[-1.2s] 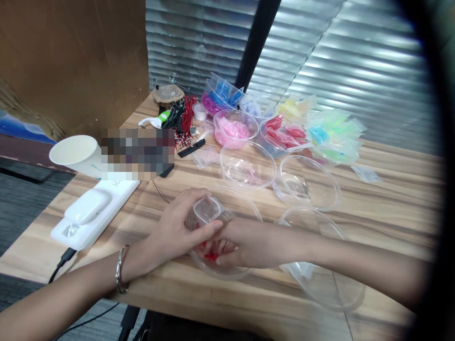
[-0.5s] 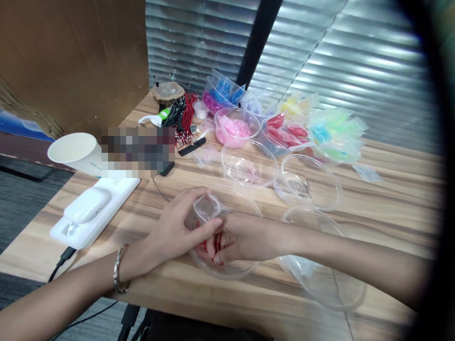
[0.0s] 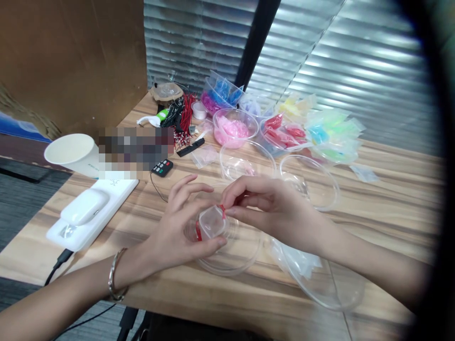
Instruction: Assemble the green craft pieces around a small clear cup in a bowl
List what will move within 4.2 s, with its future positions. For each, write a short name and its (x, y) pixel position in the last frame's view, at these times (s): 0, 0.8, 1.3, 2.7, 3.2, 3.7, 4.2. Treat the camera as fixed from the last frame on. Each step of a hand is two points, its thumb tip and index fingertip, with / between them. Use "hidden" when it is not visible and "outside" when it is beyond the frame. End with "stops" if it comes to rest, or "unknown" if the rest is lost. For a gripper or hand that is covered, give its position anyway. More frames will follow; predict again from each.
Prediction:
small clear plastic pouch: (211, 223) (213, 227) (214, 227) (200, 205) (198, 206) (208, 218) (210, 227)
bunch of small red craft pieces: (223, 211) (220, 219) (198, 234) (207, 243) (210, 254) (222, 244) (222, 244)
left hand: (222, 237)/(220, 209) (224, 240)/(221, 213) (224, 238)/(222, 213) (211, 216)/(206, 197) (209, 216)/(205, 197) (219, 235)/(217, 203) (225, 244)/(223, 205)
right hand: (228, 213)/(226, 212) (236, 218)/(209, 221) (235, 222)/(202, 220) unknown

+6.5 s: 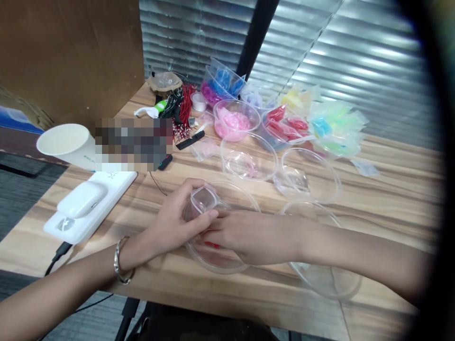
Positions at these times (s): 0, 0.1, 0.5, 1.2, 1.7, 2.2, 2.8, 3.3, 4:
small clear plastic pouch: (203, 201) (205, 201) (205, 202) (205, 205) (205, 202) (204, 200) (204, 200) (207, 209) (210, 216)
bunch of small red craft pieces: (213, 245) (218, 249) (227, 241) (224, 242) (222, 246) (220, 251) (224, 245) (232, 203) (225, 207)
left hand: (214, 213)/(210, 192) (215, 213)/(211, 192) (216, 215)/(211, 193) (217, 218)/(213, 194) (216, 214)/(211, 192) (215, 209)/(209, 190) (216, 210)/(209, 191) (219, 220)/(212, 198) (227, 232)/(222, 203)
right hand: (220, 248)/(204, 249) (228, 247)/(220, 253) (223, 231)/(216, 234) (240, 239)/(220, 237) unknown

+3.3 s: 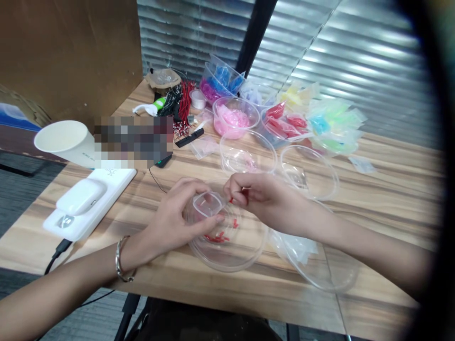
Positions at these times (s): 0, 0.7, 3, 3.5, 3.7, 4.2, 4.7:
small clear plastic pouch: (207, 206) (210, 212) (205, 210) (208, 220) (207, 219) (205, 205) (208, 205)
bunch of small red craft pieces: (232, 199) (225, 203) hidden (198, 218) (199, 217) (210, 227) (222, 237)
left hand: (219, 216)/(212, 194) (226, 227)/(221, 199) (217, 217)/(215, 197) (224, 233)/(217, 205) (225, 232)/(218, 204) (218, 213)/(212, 195) (219, 215)/(216, 191)
right hand: (248, 206)/(246, 208) (229, 206)/(213, 208) unknown

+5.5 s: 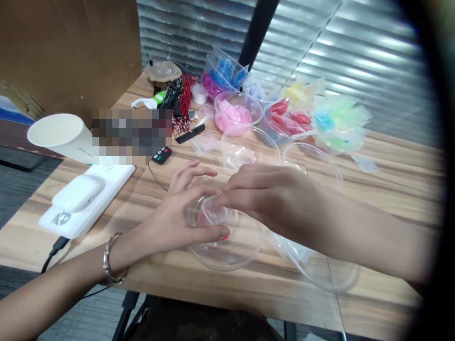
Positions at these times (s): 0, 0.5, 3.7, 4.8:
clear plastic bowl: (225, 224) (225, 224) (228, 244) (234, 242)
bunch of small red craft pieces: (224, 236) (224, 236) (230, 265) (230, 203)
left hand: (223, 230)/(223, 197) (222, 225)/(223, 193) (217, 221)/(216, 201) (231, 236)/(226, 203)

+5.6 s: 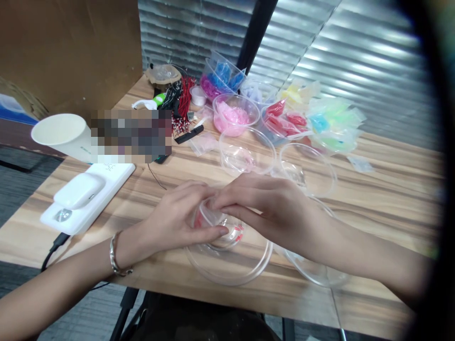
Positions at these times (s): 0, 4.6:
small clear plastic pouch: (211, 214) (201, 192)
left hand: (228, 228)/(221, 200) (210, 201)/(208, 184)
right hand: (234, 208)/(214, 212) (221, 208)/(215, 212)

